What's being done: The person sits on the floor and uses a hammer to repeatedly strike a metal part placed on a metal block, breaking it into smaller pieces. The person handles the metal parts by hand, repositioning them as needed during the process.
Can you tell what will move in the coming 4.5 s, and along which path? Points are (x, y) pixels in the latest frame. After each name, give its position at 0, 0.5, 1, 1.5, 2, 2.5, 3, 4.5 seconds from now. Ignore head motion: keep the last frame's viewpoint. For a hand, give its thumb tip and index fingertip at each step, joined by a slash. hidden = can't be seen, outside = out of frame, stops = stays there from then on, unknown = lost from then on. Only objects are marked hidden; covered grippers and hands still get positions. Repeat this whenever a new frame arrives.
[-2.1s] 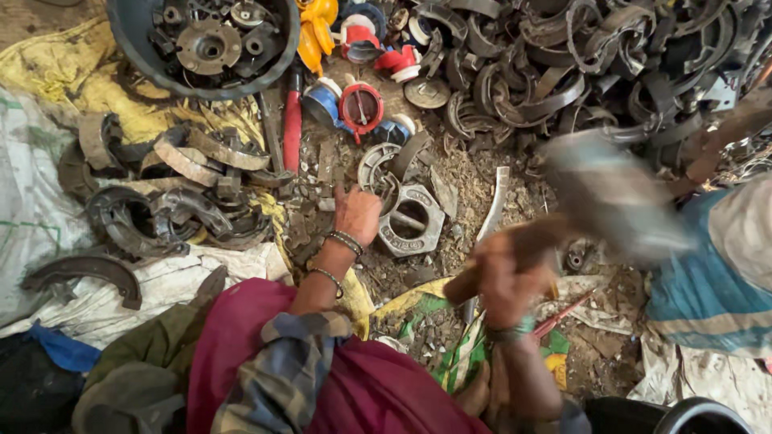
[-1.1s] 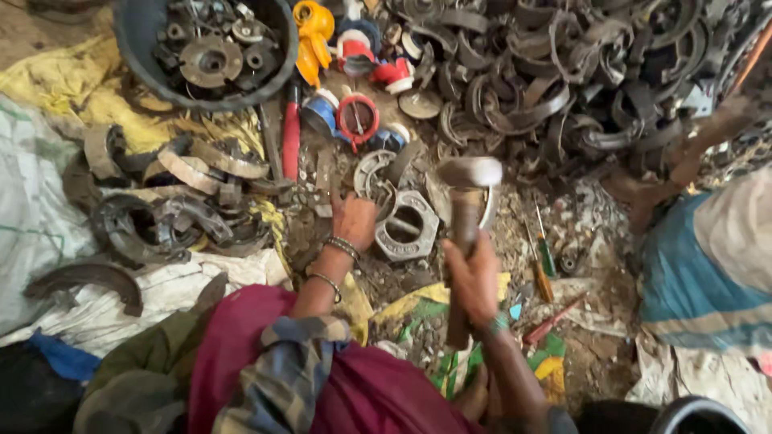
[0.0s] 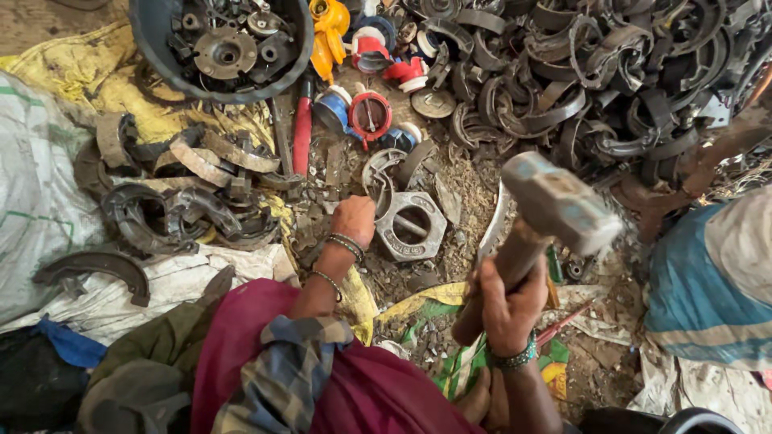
sledge hammer with wooden handle: (528, 241) (561, 249) (513, 262) (462, 265) (447, 269) (451, 269) (495, 256) (493, 263)
curved metal brake shoe: (381, 195) (422, 207) (420, 224) (415, 217) (416, 220) (421, 223) (424, 221) (429, 218)
left hand: (366, 211)/(366, 213) (416, 235)/(417, 230) (413, 234)/(403, 231) (425, 231)/(410, 228) (400, 211)/(418, 191) (406, 219)/(419, 205) (410, 213)/(419, 207) (413, 217)/(409, 217)
right hand: (489, 263)/(512, 244) (521, 268)/(536, 261) (484, 279)/(500, 269) (446, 283)/(460, 273) (438, 288)/(453, 282) (439, 287)/(452, 277) (473, 274)/(498, 255) (466, 277)/(467, 274)

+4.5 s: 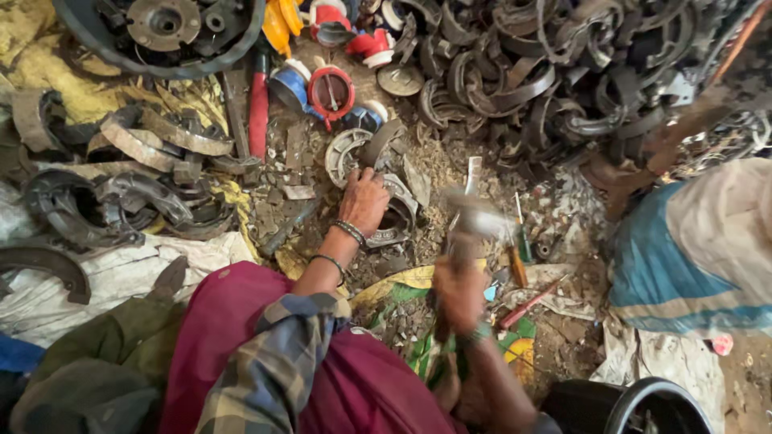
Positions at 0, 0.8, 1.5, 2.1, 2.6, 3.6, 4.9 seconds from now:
sledge hammer with wooden handle: (466, 250) (461, 231) (484, 222) (468, 222) (428, 245) (664, 279) (429, 264)
left hand: (384, 204)/(381, 204) (383, 202)/(380, 199) (385, 213)/(384, 205) (385, 207)/(384, 200) (384, 204)/(385, 198) (387, 212)/(388, 204) (399, 235)/(394, 228)
right hand: (438, 265)/(440, 262) (443, 250)/(459, 237) (461, 253)/(476, 244) (446, 247)/(463, 241) (419, 257)/(435, 242) (569, 267)/(595, 263) (414, 279)/(432, 273)

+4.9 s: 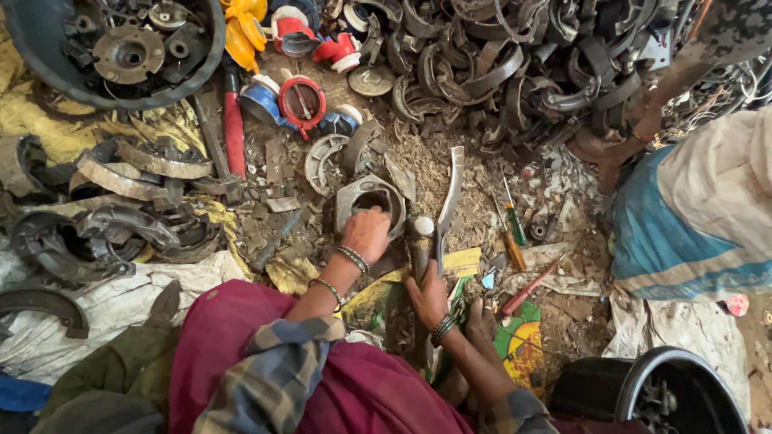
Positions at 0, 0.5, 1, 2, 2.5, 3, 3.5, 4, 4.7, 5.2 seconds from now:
sledge hammer with wooden handle: (421, 259) (425, 257) (509, 254) (499, 245) (486, 235) (486, 237) (503, 243) (428, 255) (429, 239) (494, 242)
curved metal brake shoe: (391, 203) (391, 208) (388, 202) (377, 234) (379, 221) (376, 216) (393, 216) (387, 214) (384, 206) (390, 209)
left hand: (387, 234)/(381, 228) (380, 231)/(379, 234) (378, 228)/(376, 230) (383, 215)/(376, 220) (398, 227)/(377, 177) (386, 241)/(379, 210) (386, 250)/(382, 223) (374, 236)/(376, 232) (372, 224)/(371, 226) (372, 235)/(372, 238)
right hand: (408, 276)/(425, 268) (412, 272)/(423, 268) (470, 255)/(481, 247) (472, 255)/(479, 252) (462, 250)/(467, 248) (459, 251)/(466, 248) (474, 249)/(485, 243) (411, 259)/(426, 246) (416, 246)/(433, 236) (461, 245)/(469, 243)

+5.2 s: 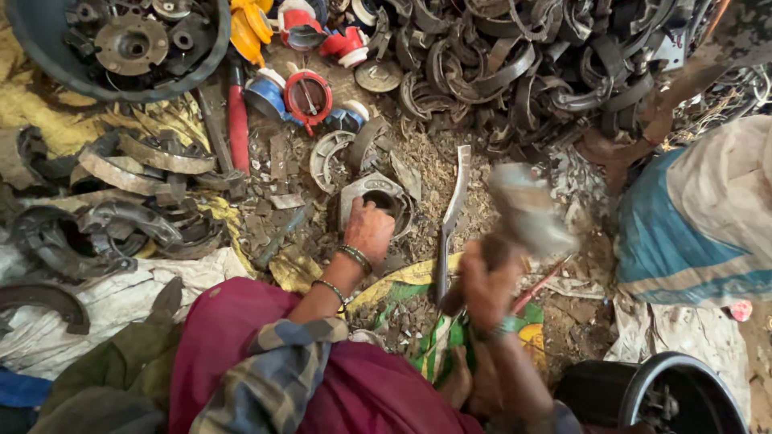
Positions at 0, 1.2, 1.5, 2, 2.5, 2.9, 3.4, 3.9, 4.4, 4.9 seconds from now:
sledge hammer with wooden handle: (504, 244) (574, 246) (430, 243) (537, 248) (469, 234) (426, 251) (550, 276) (552, 242) (449, 236) (428, 257)
curved metal brake shoe: (398, 207) (396, 210) (395, 202) (392, 201) (388, 200) (388, 202) (392, 204) (393, 193) stops
left hand: (379, 233)/(379, 236) (383, 230)/(381, 234) (380, 221)/(379, 226) (381, 226)/(380, 232) (383, 232)/(381, 232) (381, 222)/(379, 226) (385, 231)/(383, 234) (384, 221)/(383, 225) (383, 225)/(381, 228) (383, 212)/(383, 216)
right hand: (471, 247)/(479, 244) (519, 246)/(532, 238) (416, 255)/(433, 247) (494, 250)/(502, 245) (451, 250)/(461, 243) (417, 265)/(431, 256) (478, 260)/(487, 253) (512, 252)/(520, 239) (435, 263)/(439, 265) (417, 264)/(437, 246)

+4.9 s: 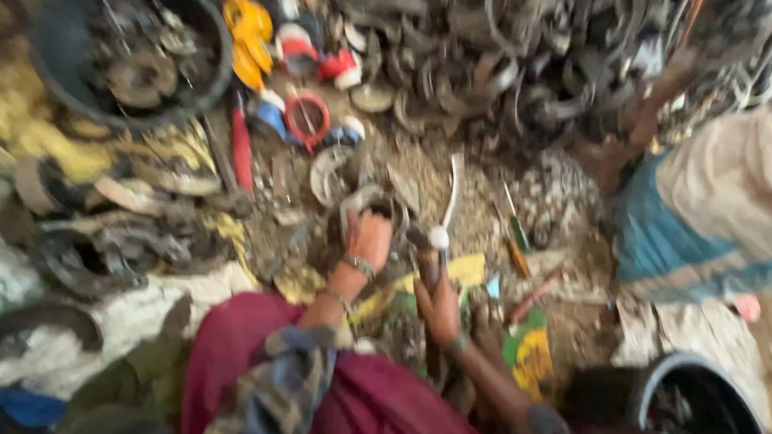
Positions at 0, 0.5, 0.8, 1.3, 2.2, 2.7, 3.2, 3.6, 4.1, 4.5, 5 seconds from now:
sledge hammer with wooden handle: (428, 268) (588, 291) (428, 257) (542, 258) (534, 282) stops
long curved metal blade: (449, 217) (449, 217) (449, 217) (449, 217) (449, 217) (449, 217) (449, 217) (449, 217) (439, 235) (440, 235) (389, 194)
curved metal brake shoe: (391, 212) (387, 210) (356, 209) (360, 206) (399, 210) (414, 226) (408, 231) (369, 197) (355, 190) (360, 193) (361, 196)
left hand: (383, 226)/(384, 231) (380, 231)/(379, 236) (372, 231)/(372, 239) (385, 229)/(377, 220) (400, 232)/(401, 191) (413, 236)/(418, 219) (413, 244)/(405, 230) (364, 199)/(364, 195) (347, 190)/(348, 189) (359, 194)/(359, 191) (363, 196)/(364, 194)
right hand: (418, 276)/(437, 257) (487, 260)/(491, 247) (416, 276)/(431, 269) (529, 263)/(546, 270) (458, 236)/(463, 224) (428, 248)/(427, 228) (421, 251)/(419, 231) (455, 251)/(462, 246) (439, 268)/(456, 273) (443, 267)/(441, 266) (431, 264)/(447, 236)

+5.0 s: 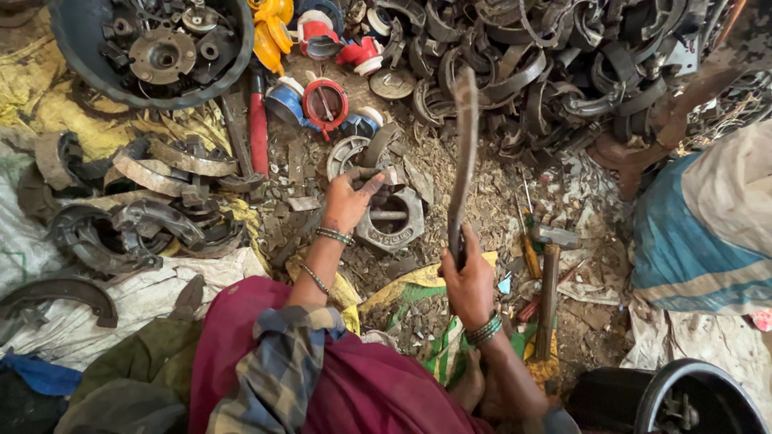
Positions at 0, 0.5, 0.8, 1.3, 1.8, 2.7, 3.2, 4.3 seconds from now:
long curved metal blade: (462, 181) (406, 205) (511, 175) (597, 167) (611, 170) (466, 207) (534, 211) (478, 201)
curved metal brake shoe: (378, 177) (382, 178) (387, 181) (386, 181) (374, 179) (413, 203) (406, 197) (408, 195)
left hand: (380, 177)/(381, 176) (388, 181)/(383, 179) (392, 181)/(389, 181) (387, 181)/(384, 179) (378, 181)/(371, 173) (399, 233)/(400, 229) (416, 238)/(403, 233) (409, 235)/(402, 230)
right hand: (447, 252)/(465, 225) (420, 261)/(435, 222) (456, 253)/(476, 229) (485, 247)/(492, 226) (477, 242)/(478, 227) (436, 262)/(443, 269) (457, 257)/(453, 255) (442, 256)/(443, 255)

